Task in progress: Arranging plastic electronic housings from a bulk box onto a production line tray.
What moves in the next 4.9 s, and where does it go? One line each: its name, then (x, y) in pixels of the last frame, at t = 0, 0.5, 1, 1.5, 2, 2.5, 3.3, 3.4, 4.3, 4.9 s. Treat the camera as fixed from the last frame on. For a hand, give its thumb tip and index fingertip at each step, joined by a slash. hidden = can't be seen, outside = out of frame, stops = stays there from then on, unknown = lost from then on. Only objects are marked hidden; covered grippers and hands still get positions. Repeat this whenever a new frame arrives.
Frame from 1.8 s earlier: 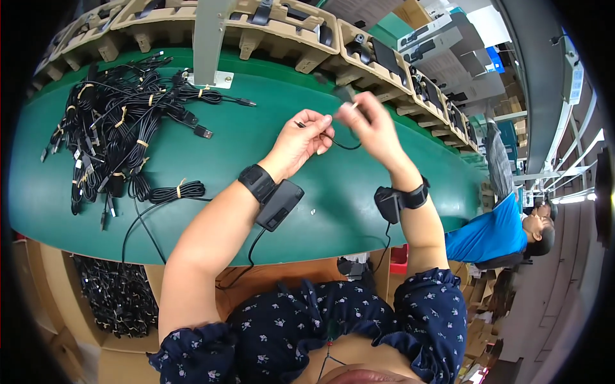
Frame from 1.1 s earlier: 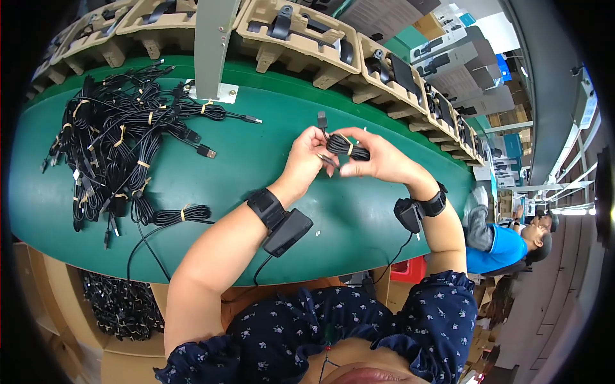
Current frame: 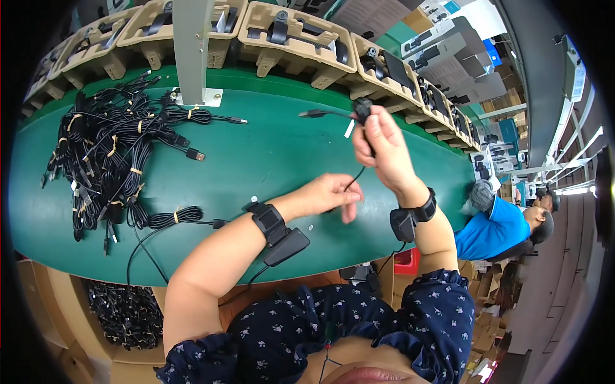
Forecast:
coiled black USB cable: (363, 113) (361, 127) (381, 63) (383, 55) (385, 48) (414, 87) hidden hidden hidden hidden
stack of black mesh panels: hidden hidden hidden hidden hidden hidden (330, 302) (330, 302) (328, 300) (343, 283)
left hand: (362, 200)/(363, 201) (340, 153)/(338, 149) (338, 155)/(335, 150) (338, 154)/(339, 153) (336, 158)/(337, 157) (312, 149)/(317, 148) (412, 220)/(414, 221) (421, 228)/(423, 230) (423, 222)/(423, 223) (422, 226)/(423, 229)
right hand: (372, 117)/(356, 117) (363, 140)/(366, 107) (383, 63)/(391, 59) (377, 52)/(385, 58) (378, 53)/(382, 56) (413, 100)/(419, 92) (320, 296)/(319, 297) (319, 300)/(325, 300) (317, 300)/(329, 292) (334, 290)/(346, 290)

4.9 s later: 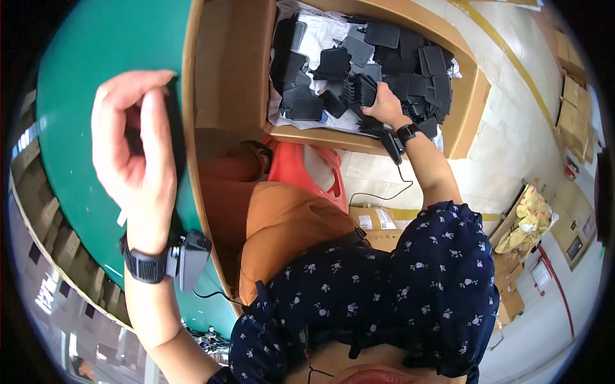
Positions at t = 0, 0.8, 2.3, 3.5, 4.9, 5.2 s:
stack of black mesh panels: (361, 93) (208, 322) (191, 325) (188, 336) (214, 348) (214, 348)
coiled black USB cable: (172, 302) (172, 302) (172, 302) (172, 302) (174, 302) (163, 318)
left hand: (152, 92)/(165, 78) (274, 321)/(128, 288) (204, 299)/(187, 290) (198, 306)/(177, 312) (187, 297)/(174, 304) (181, 305)/(172, 312)
right hand: (365, 109)/(378, 86) (273, 308)/(225, 180) (208, 311)/(162, 315) (71, 274)/(65, 263) (179, 303)/(171, 302) (168, 321)/(161, 319)

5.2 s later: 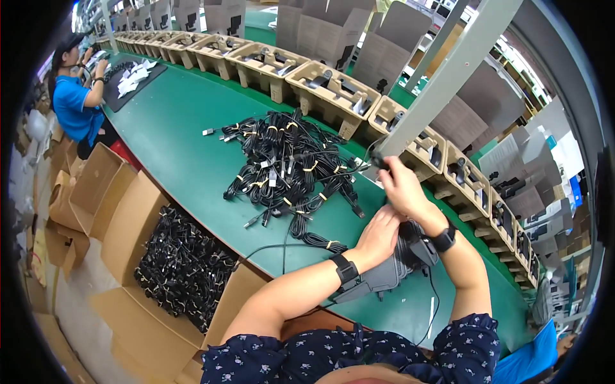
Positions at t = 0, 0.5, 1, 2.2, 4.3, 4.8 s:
coiled black USB cable: (380, 160) (420, 178) (400, 206) (503, 213) hidden hidden
black mesh panel: hidden hidden hidden (404, 238) (414, 212) (489, 182)
left hand: (398, 229)/(406, 216) (402, 211)/(403, 206) (391, 210)/(405, 214) (362, 199)/(365, 200) (348, 194)/(352, 194) (342, 194)/(346, 194)
right hand: (382, 171)/(386, 161) (420, 186)/(419, 183) (402, 223)/(410, 203) (510, 209)/(509, 209) (421, 217)/(429, 218) (493, 186)/(497, 190)

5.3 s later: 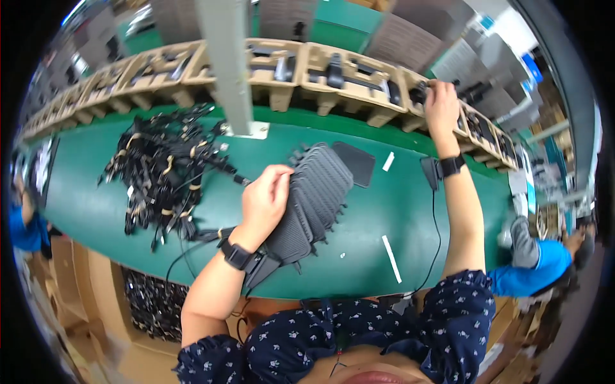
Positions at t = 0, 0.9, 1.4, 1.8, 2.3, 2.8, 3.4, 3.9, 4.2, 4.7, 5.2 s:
coiled black USB cable: hidden (214, 181) (245, 127) (266, 152) (413, 89) (433, 90) (423, 88) hidden hidden hidden hidden
black mesh panel: (355, 163) (355, 163) (355, 163) (355, 163) (355, 163) (355, 163) (355, 163) (355, 163) (355, 163) (342, 152) (338, 136)
left hand: (286, 176)/(288, 172) (294, 182)/(290, 161) (294, 171)/(274, 142) (258, 158)/(263, 158) (261, 169)/(262, 164) (258, 172)/(261, 170) stops
right hand: (428, 90)/(431, 85) (221, 175)/(215, 168) (246, 130)/(242, 122) (270, 159)/(272, 140) (405, 95)/(416, 77) (430, 94)/(436, 88) (424, 89)/(430, 87) (429, 94)/(429, 87) (370, 135)/(366, 106) (358, 164)/(356, 148) (360, 154)/(360, 144)

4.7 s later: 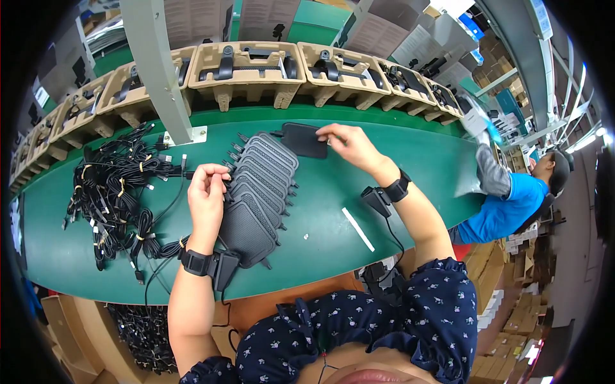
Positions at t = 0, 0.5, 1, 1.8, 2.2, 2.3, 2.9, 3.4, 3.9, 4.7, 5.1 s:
black mesh panel: (305, 140) (299, 124) (395, 70) (363, 62) hidden hidden hidden hidden hidden hidden hidden
coiled black USB cable: hidden hidden hidden (165, 168) (165, 168) (165, 168) (170, 175) (237, 137) (311, 91) (349, 72) (361, 67)
left hand: (221, 171)/(226, 168) (218, 174)/(224, 171) (218, 175)/(224, 173) (223, 176)/(229, 172) (226, 174)/(232, 171) (226, 171)/(229, 163) (228, 164)/(226, 150) (211, 162)/(218, 159) (220, 175)/(218, 164) (221, 179)/(221, 173) (220, 177)/(222, 173)
right hand: (324, 150)/(318, 134) (324, 139)/(322, 128) (412, 52)/(412, 52) (362, 57)/(363, 48) (223, 111)/(215, 104) (175, 166)/(165, 161) (152, 193)/(147, 185) (227, 147)/(226, 141) (304, 101)/(307, 83) (356, 66)/(365, 60) (361, 69)/(362, 66)

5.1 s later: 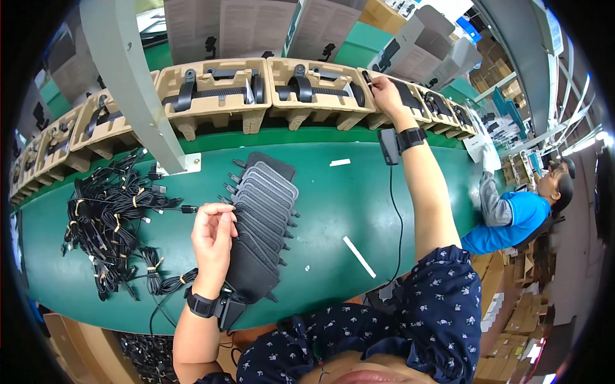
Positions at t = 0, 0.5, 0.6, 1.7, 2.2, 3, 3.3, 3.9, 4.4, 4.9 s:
black mesh panel: (250, 276) (250, 276) (250, 276) (246, 268) (252, 229) (381, 66) (373, 75) hidden hidden hidden
coiled black USB cable: (142, 198) (142, 198) (142, 198) (142, 198) (142, 198) (142, 198) (142, 198) (142, 198) (139, 192) (198, 184)
left hand: (228, 213)/(229, 209) (220, 211)/(222, 206) (215, 211)/(216, 205) (195, 200)/(196, 195) (246, 216)/(234, 194) (176, 207)/(171, 189) (190, 208)/(186, 193) (214, 206)/(215, 195) (217, 204)/(209, 185) (176, 194)/(168, 175)
right hand: (371, 85)/(372, 81) (375, 85)/(368, 76) (376, 88)/(367, 77) (270, 283)/(219, 254) (248, 211)/(232, 190) (391, 74)/(394, 71) (385, 76)/(388, 74) (216, 141)/(203, 130) (147, 189)/(136, 178) (214, 185)/(199, 173)

